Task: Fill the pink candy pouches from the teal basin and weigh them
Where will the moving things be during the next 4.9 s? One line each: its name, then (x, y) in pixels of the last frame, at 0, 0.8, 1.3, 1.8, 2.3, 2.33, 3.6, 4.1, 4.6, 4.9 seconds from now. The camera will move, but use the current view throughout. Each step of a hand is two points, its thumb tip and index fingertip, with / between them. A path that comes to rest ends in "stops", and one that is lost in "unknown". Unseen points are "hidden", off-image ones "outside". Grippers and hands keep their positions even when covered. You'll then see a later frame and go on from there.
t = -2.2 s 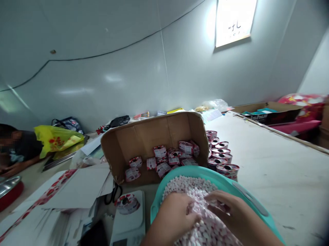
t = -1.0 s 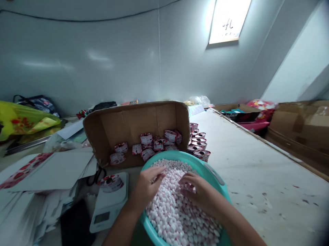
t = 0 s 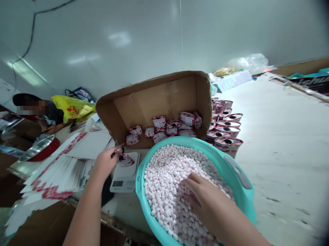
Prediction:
left hand: (119, 149)/(121, 146) (118, 157)/(122, 153) (119, 157)/(121, 153) (117, 163)/(124, 159) (113, 161)/(118, 160) (114, 161)/(119, 160) (107, 160)/(106, 156) (97, 162)/(97, 160) (96, 162)/(98, 160) (124, 164)/(118, 155)
right hand: (191, 192)/(181, 189) (182, 187)/(178, 182) (181, 187)/(178, 183) (179, 187)/(177, 181) (179, 185)/(178, 180) (179, 185)/(178, 180) (179, 176)/(181, 177) (182, 172)/(186, 168) (182, 172)/(189, 172) (178, 172)/(188, 176)

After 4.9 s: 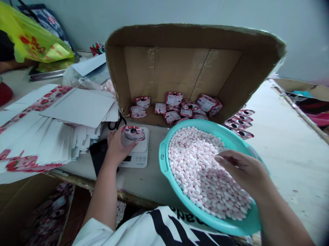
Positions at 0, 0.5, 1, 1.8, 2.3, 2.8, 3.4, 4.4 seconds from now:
pink candy pouch: (134, 133) (157, 122) (171, 135) (172, 136) (170, 134) (126, 131) (130, 134) (130, 134)
left hand: (134, 139)/(126, 128) (159, 130)/(151, 117) (170, 139)/(174, 131) (167, 139)/(173, 138) (162, 140)/(165, 132) (124, 136)/(121, 129) (118, 137)/(111, 127) (114, 135)/(113, 131)
right hand: (215, 157)/(218, 161) (213, 163)/(212, 167) (217, 169)/(214, 171) (219, 168)/(215, 169) (219, 168)/(215, 171) (212, 163)/(208, 164) (204, 168)/(201, 161) (219, 154)/(219, 150)

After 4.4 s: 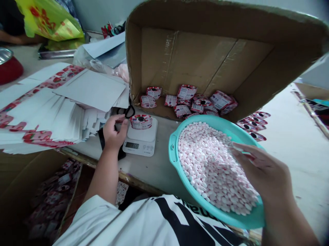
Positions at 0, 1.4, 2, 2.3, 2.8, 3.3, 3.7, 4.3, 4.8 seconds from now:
left hand: (126, 121)/(124, 116) (135, 126)/(129, 112) (134, 125)/(129, 114) (130, 124)/(127, 118) (152, 144)/(154, 137) (157, 139)/(162, 139) (211, 160)/(213, 151) (199, 156)/(197, 157) (201, 158)/(204, 151)
right hand: (232, 151)/(232, 147) (147, 118)/(142, 117) (143, 119)/(137, 117) (148, 113)/(140, 113) (218, 129)/(209, 127) (213, 165)/(206, 141) (223, 158)/(213, 152) (195, 152)/(187, 152) (200, 150)/(193, 153)

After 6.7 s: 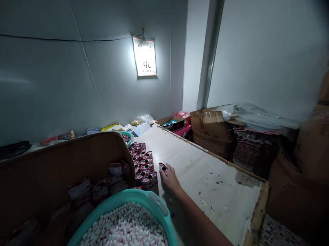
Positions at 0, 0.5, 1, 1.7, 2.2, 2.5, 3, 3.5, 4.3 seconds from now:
pink candy pouch: (163, 169) (156, 172) stops
right hand: (161, 171)/(163, 165) (164, 189)/(158, 180) outside outside outside/(104, 233) (115, 238)/(112, 230) outside/(94, 243) outside (110, 228)/(104, 222)

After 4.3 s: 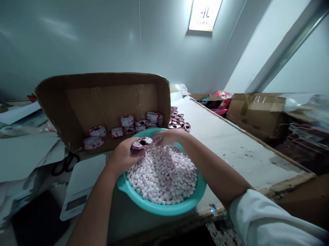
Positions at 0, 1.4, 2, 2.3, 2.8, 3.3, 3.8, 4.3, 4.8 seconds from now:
pink candy pouch: (140, 145) (134, 142) (131, 141) (132, 141) (132, 140) (130, 141) (129, 137) (133, 141) (136, 141)
left hand: (145, 151)/(143, 142) (139, 146)/(135, 130) (136, 143)/(131, 129) (136, 144)/(130, 128) (131, 146)/(127, 126) (135, 143)/(126, 126) (134, 142)/(124, 125) (137, 144)/(129, 127) (140, 145)/(133, 128)
right hand: (155, 142)/(150, 138) (146, 136)/(137, 138) (144, 135)/(133, 135) (134, 142)/(130, 137) (132, 147)/(125, 145) (136, 141)/(131, 139) (150, 139)/(144, 137) (153, 157)/(147, 149) (145, 132)/(142, 129)

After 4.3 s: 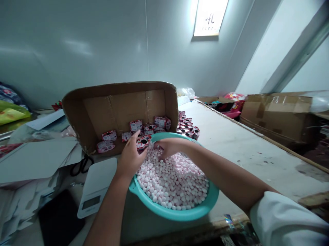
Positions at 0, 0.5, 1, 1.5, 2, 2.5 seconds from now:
left hand: (146, 147)/(139, 131) (149, 148)/(142, 132) stops
right hand: (162, 160)/(156, 153) (153, 136)/(151, 133) (147, 144)/(144, 142) (145, 142)/(143, 138) (148, 140)/(145, 137) (153, 139)/(154, 143)

